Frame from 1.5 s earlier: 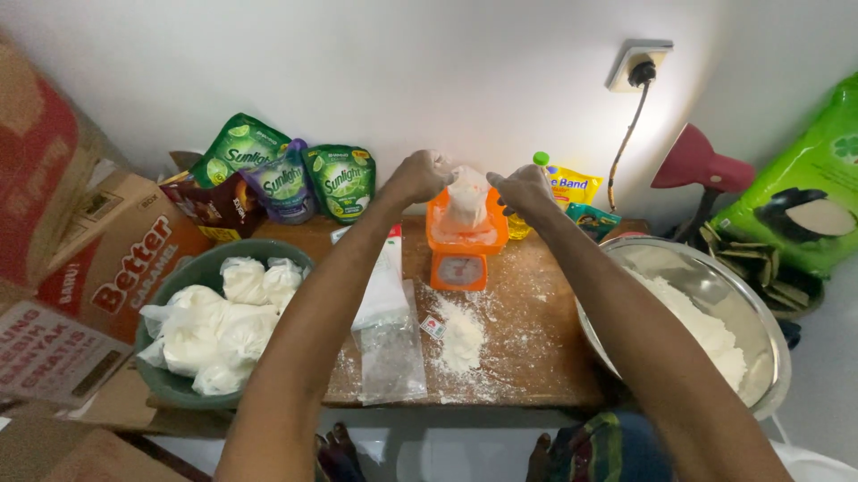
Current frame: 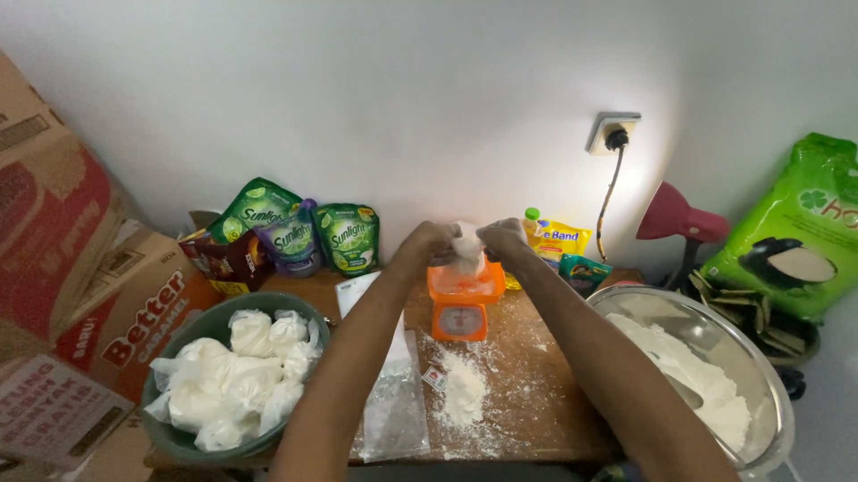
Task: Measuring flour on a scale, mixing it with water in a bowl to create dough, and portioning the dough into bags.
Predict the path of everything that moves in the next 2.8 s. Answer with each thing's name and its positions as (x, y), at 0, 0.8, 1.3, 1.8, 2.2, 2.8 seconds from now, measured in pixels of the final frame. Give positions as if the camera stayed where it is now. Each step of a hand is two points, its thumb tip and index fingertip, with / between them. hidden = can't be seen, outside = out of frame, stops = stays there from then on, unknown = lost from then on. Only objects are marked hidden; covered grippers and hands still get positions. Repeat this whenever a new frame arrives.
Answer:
clear plastic bag of flour: (465, 250) (470, 239) (575, 255) (651, 352) (638, 372) (644, 388)
left hand: (460, 228)/(454, 238) (460, 206)/(454, 201) (556, 230)/(556, 219) (647, 311)/(644, 313) (629, 353)/(630, 341) (620, 372)/(650, 364)
right hand: (481, 230)/(481, 237) (490, 214)/(494, 219) (597, 225)/(602, 229) (663, 330)/(669, 329) (649, 366)/(655, 368) (667, 408)/(693, 409)

